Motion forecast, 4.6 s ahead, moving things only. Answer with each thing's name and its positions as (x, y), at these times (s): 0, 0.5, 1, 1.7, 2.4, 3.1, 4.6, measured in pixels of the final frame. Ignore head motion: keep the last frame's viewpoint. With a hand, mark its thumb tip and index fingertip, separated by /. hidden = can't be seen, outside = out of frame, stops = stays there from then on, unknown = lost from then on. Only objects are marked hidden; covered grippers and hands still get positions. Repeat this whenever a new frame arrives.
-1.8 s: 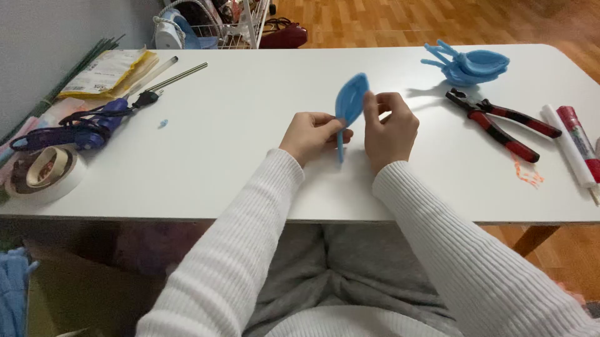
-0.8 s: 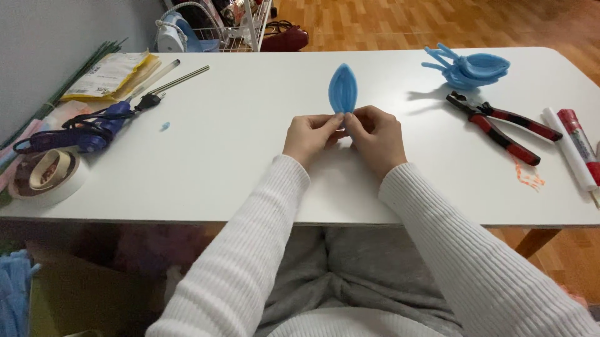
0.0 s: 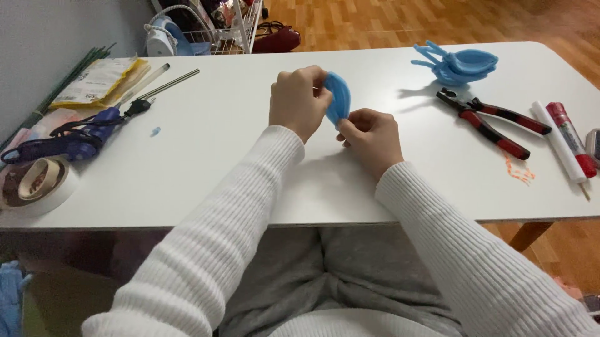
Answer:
blue pipe-cleaner petal: (337, 98) (338, 97) (344, 88) (328, 98) (320, 107) (317, 115) (321, 117)
left hand: (322, 89)/(328, 82) (320, 97)/(329, 76) (317, 114)/(325, 105) (284, 88)/(316, 105) (299, 95)/(304, 103) (295, 92)/(302, 107) (303, 96)/(311, 108)
right hand: (339, 122)/(339, 122) (340, 124)/(341, 123) (349, 114)/(346, 115) (348, 111)/(358, 105) (343, 126)/(349, 119) (341, 118)/(336, 114) (342, 117)/(342, 111)

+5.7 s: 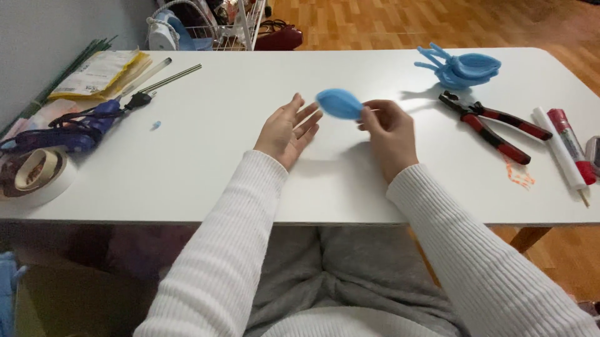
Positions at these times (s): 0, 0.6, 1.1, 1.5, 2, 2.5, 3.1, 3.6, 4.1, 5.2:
blue pipe-cleaner petal: (340, 104) (403, 108) (416, 104) stops
blue pipe-cleaner petal: (476, 64) (476, 64) (476, 72) (470, 40) (326, 90) (344, 115) (343, 113) (339, 112) (337, 113) (318, 111)
left hand: (300, 93)/(302, 102) (298, 110)/(302, 106) (318, 129)/(328, 128) (315, 127)/(325, 123) (306, 94)/(322, 102) (327, 109)/(332, 120) (334, 105)/(333, 108) (329, 105)/(326, 102) (332, 109)/(325, 98) (325, 104)/(313, 89)
right hand: (361, 108)/(362, 105) (429, 95)/(437, 104) (440, 96)/(443, 85) (463, 50)/(471, 18) (375, 101)/(370, 80) (371, 92)/(359, 100) (370, 93)/(358, 99) (365, 95)/(352, 99) (362, 93)/(347, 102) (330, 103)/(323, 107)

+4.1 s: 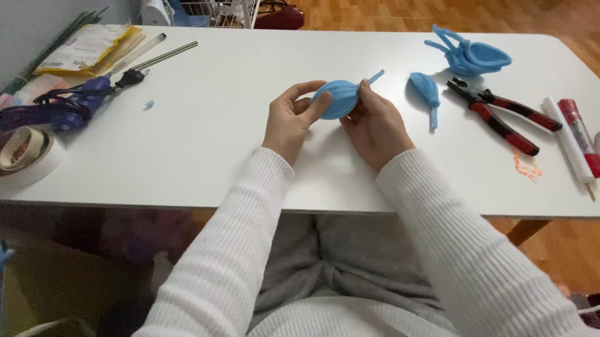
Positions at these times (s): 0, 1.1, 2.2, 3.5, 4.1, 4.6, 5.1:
blue pipe-cleaner petal: (337, 99) (321, 96) (313, 97) (315, 95) (312, 96) (313, 93) (312, 91)
left hand: (332, 95)/(325, 84) (325, 90)/(313, 74) (297, 73)/(259, 88) (296, 75)/(302, 80) (293, 73)/(298, 84) (291, 70)/(299, 76) (302, 71)/(299, 78)
right hand: (363, 80)/(348, 89) (330, 90)/(322, 94) (321, 99)/(320, 100) (327, 93)/(323, 95) (327, 95)/(321, 100) stops

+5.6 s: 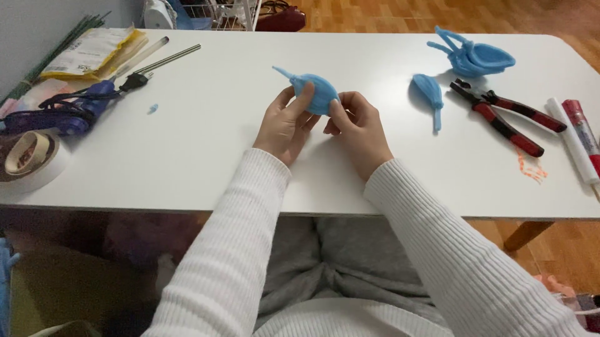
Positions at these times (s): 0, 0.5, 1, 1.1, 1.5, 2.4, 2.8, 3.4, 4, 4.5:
blue pipe-cleaner petal: (318, 95) (317, 95) (319, 95) (319, 96) (321, 96) (322, 98) (320, 99) (320, 99) (322, 94) (328, 87)
left hand: (316, 82)/(310, 82) (320, 86)/(309, 82) (310, 79)/(305, 80) (308, 80)/(305, 83) (308, 80)/(305, 84) (305, 78)/(299, 77) (304, 78)/(296, 74) (305, 77)/(307, 81) (331, 89)/(323, 81) (333, 99)/(324, 84)
right hand: (333, 101)/(328, 105) (331, 103)/(325, 108) (335, 102)/(325, 106) (339, 101)/(327, 104) (344, 99)/(331, 104) (346, 98)/(334, 103) (346, 99)/(335, 102) (341, 99)/(336, 97) (346, 94)/(340, 95) (348, 95)/(342, 95)

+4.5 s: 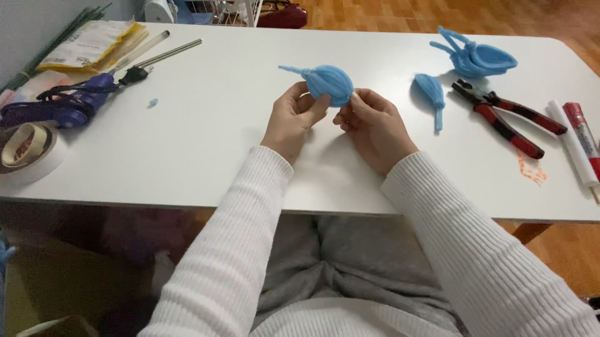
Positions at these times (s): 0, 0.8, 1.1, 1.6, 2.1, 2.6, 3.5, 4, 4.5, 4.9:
left hand: (335, 97)/(327, 82) (318, 79)/(320, 83) (312, 72)/(318, 86) (305, 70)/(311, 84) (304, 71)/(308, 80) (308, 77)/(314, 83) (315, 81)/(318, 82) (306, 74)/(315, 85) (304, 73)/(314, 84) (310, 76)/(311, 85)
right hand: (350, 94)/(345, 94) (344, 100)/(337, 101) (343, 102)/(336, 101) (342, 102)/(335, 100) (343, 102)/(336, 99) (342, 102)/(339, 103) (343, 102)/(337, 105) (344, 102)/(340, 103) stops

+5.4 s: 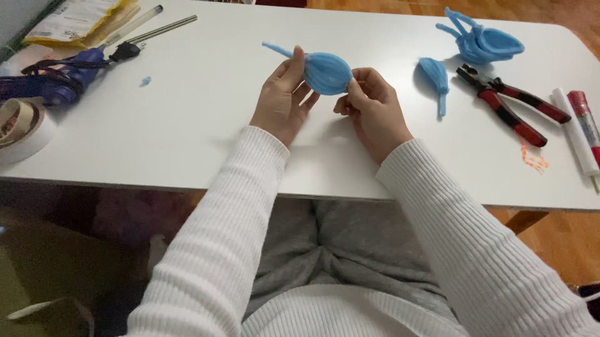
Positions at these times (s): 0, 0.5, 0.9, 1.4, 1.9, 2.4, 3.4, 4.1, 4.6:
left hand: (297, 48)/(305, 62) (300, 53)/(301, 66) (315, 52)/(315, 61) (315, 53)/(315, 63) (313, 51)/(313, 61) (305, 53)/(313, 62) (307, 53)/(318, 64) (356, 74)/(342, 81) (329, 62)/(324, 64)
right hand: (348, 81)/(345, 82) (349, 81)/(346, 81) (353, 80)/(349, 77) (350, 80)/(344, 77) (344, 84)/(337, 83) stops

